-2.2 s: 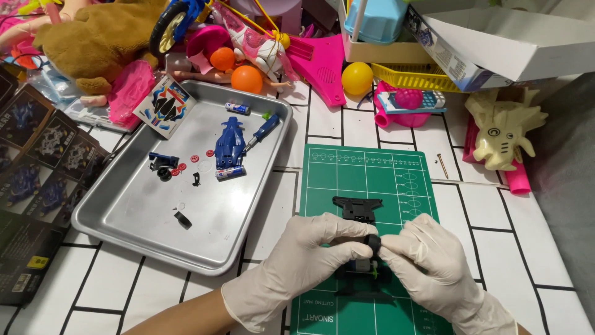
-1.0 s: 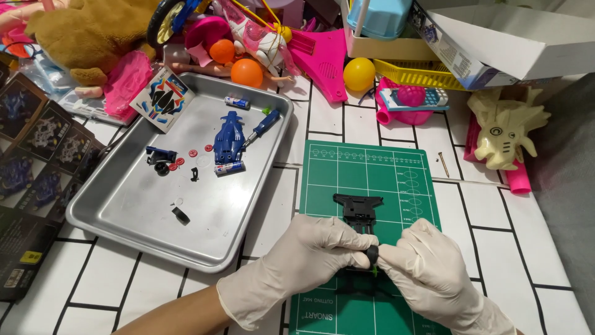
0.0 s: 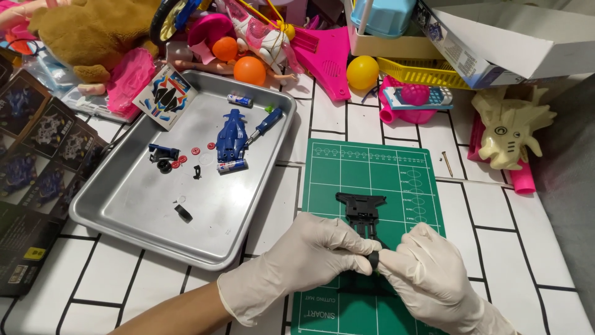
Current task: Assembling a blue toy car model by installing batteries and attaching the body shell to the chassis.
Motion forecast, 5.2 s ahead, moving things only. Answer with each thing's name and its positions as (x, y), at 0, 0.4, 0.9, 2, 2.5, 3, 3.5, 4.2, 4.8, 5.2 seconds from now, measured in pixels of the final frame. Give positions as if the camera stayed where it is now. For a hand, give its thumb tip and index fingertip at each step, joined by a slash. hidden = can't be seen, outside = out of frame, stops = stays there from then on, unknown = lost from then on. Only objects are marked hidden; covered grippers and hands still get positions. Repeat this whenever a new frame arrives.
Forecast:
black toy car chassis: (363, 231) (363, 231) (363, 231) (363, 231) (363, 231) (363, 231) (376, 241) (382, 239) stops
black wheel with metal axle: (374, 260) (374, 259) (378, 258) (373, 247) (397, 209) (404, 203) (403, 213) (406, 212) (413, 217) (408, 218)
left hand: (369, 272)/(365, 254) (370, 275)/(369, 251) (375, 274)/(374, 246) (374, 260)/(387, 235) (311, 166)/(290, 182) (317, 196)/(314, 158) (353, 216)/(346, 181) (356, 217)/(356, 200) (358, 207)/(356, 192) (356, 210)/(356, 195)
right hand: (382, 258)/(379, 255) (382, 259)/(379, 255) (381, 261)/(377, 260) (370, 264)/(376, 233) (405, 217)/(399, 208) (413, 214)/(406, 203) (411, 218)/(399, 211) (412, 219)/(405, 212) (419, 223)/(413, 218) (415, 223)/(407, 218)

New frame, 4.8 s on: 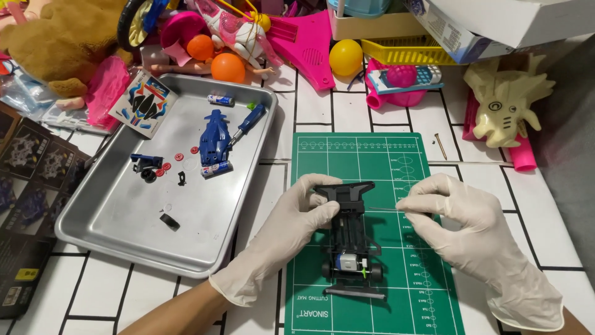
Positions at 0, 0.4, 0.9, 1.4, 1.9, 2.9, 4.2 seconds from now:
black toy car chassis: (350, 238) (352, 240) (348, 235) (340, 234) (335, 235) (332, 236) (337, 256)
black wheel with metal axle: (400, 209) (395, 210) (401, 207) (394, 203) (388, 207) (388, 205) (393, 208)
left hand: (340, 203)/(340, 187) (340, 206)/(341, 190) (342, 204)/(339, 195) (340, 218)/(334, 202) (342, 221)/(335, 207) (343, 221)/(334, 207) (358, 250)/(349, 207)
right hand: (407, 214)/(400, 210) (403, 215)/(393, 211) (393, 223)/(393, 194) (397, 217)/(391, 196) (391, 220)/(388, 198) (392, 217)/(387, 195) (396, 218)/(390, 197)

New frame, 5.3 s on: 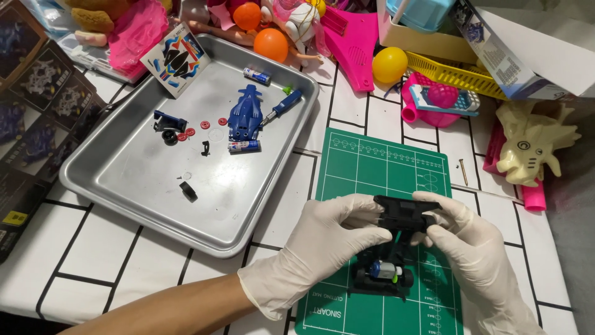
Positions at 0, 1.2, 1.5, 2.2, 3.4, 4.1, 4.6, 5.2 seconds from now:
black toy car chassis: (392, 247) (402, 244) (402, 244) (397, 244) (394, 246) (382, 247) (383, 250) (380, 253)
black wheel with metal axle: (429, 223) (439, 221) (440, 220) (430, 220) (428, 222) (419, 226) (418, 234) (414, 237)
black wheel hub: (169, 138) (169, 138) (176, 136) (339, 196) (376, 211) (372, 212) (370, 213) (367, 217)
left hand: (390, 240)/(384, 208) (166, 131)/(162, 127) (173, 139)/(172, 137) (343, 217)/(357, 183) (378, 222)/(383, 207) (373, 223)/(376, 206) (371, 222)/(377, 207) (364, 225)/(373, 208)
right hand: (427, 228)/(416, 198) (422, 228)/(431, 190) (422, 227)/(430, 190) (415, 228)/(422, 193) (412, 230)/(418, 193) (411, 233)/(403, 197) (422, 236)/(402, 202) (411, 235)/(398, 206)

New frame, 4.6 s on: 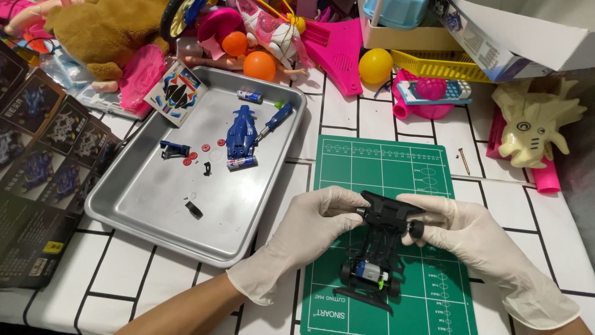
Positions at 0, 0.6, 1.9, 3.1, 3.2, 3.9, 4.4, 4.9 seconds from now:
black toy car chassis: (378, 248) (377, 251) (377, 250) (381, 245) (384, 246) (406, 244) (421, 244) (418, 253)
black wheel with metal axle: (416, 229) (412, 232) (413, 234) (414, 220) (416, 222) (444, 223) (455, 217) (452, 223)
black wheel hub: (360, 212) (359, 216) (363, 216) (364, 212) (366, 214) (395, 208) (402, 211) (395, 221)
black rubber tire: (193, 209) (193, 209) (193, 209) (193, 209) (193, 209) (230, 201) (262, 195) (382, 219)
left hand: (361, 221)/(366, 205) (357, 224)/(363, 207) (361, 223)/(366, 209) (359, 212)/(366, 205) (362, 215)/(367, 207) (210, 209)/(201, 182) (258, 209)/(267, 196) (383, 234)/(389, 210)
right hand: (417, 230)/(398, 198) (407, 230)/(395, 203) (407, 232)/(394, 205) (405, 226)/(397, 198) (403, 230)/(394, 200) (410, 216)/(416, 179) (411, 217)/(420, 172) (402, 229)/(412, 182)

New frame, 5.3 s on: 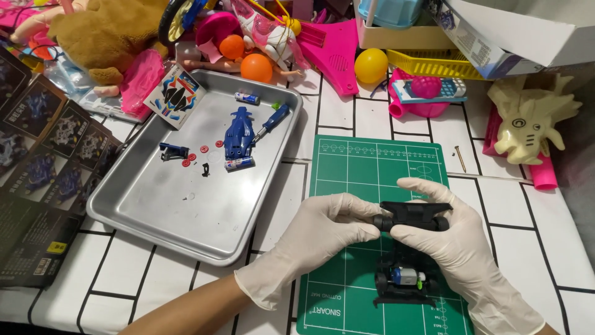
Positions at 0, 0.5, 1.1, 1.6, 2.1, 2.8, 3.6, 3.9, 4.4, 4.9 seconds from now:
black rubber tire: (378, 221) (378, 227) (381, 227) (381, 231) (382, 229) (380, 227) (381, 230) (381, 226) (383, 232) (381, 234)
left hand: (378, 235)/(381, 216) (377, 238)/(375, 223) (382, 237)/(381, 222) (383, 251)/(377, 224) (381, 246)/(379, 221) (376, 240)/(373, 220) (378, 247)/(376, 221) (377, 236)/(375, 217) (379, 247)/(374, 226) (380, 248)/(372, 228)
right hand: (393, 232)/(401, 184) (389, 236)/(398, 192) (393, 236)/(402, 195) (393, 240)/(404, 202) (391, 236)/(404, 200) (390, 234)/(400, 198) (389, 236)/(401, 206) (392, 234)/(402, 198) (391, 239)/(401, 209) (389, 241)/(399, 213)

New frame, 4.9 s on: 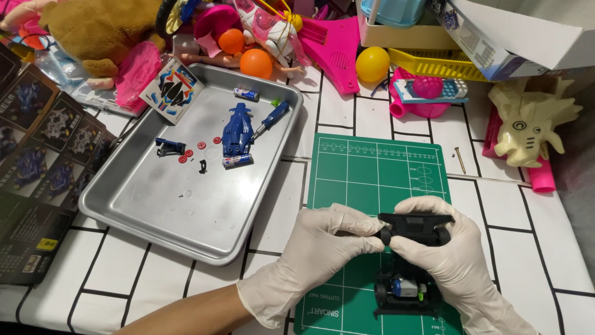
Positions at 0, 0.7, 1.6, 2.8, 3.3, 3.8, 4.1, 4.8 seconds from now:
black toy car chassis: (408, 264) (402, 255) (378, 239) stops
black wheel with metal axle: (443, 236) (431, 221) (399, 207) stops
black wheel hub: (386, 235) (379, 220) (355, 203) hidden (353, 209) stops
black rubber tire: (384, 235) (377, 220) (353, 203) hidden (352, 209) stops
blue and white AA battery: (245, 94) (245, 94) (245, 94) (245, 94) (245, 94) (248, 95) (249, 95) (252, 159)
left hand: (382, 250)/(375, 229) (375, 230)/(373, 209) (360, 214)/(357, 181) (360, 212)/(349, 185) (338, 188)/(334, 165) (264, 94)/(244, 104) (247, 110)/(242, 92) (254, 165)/(253, 157)
right hand: (390, 242)/(401, 214) (390, 222)/(391, 197) (381, 230)/(389, 181) (380, 218)/(385, 190) (382, 221)/(386, 193) (397, 216)/(399, 192) (402, 214)/(403, 190) (404, 216)/(401, 194)

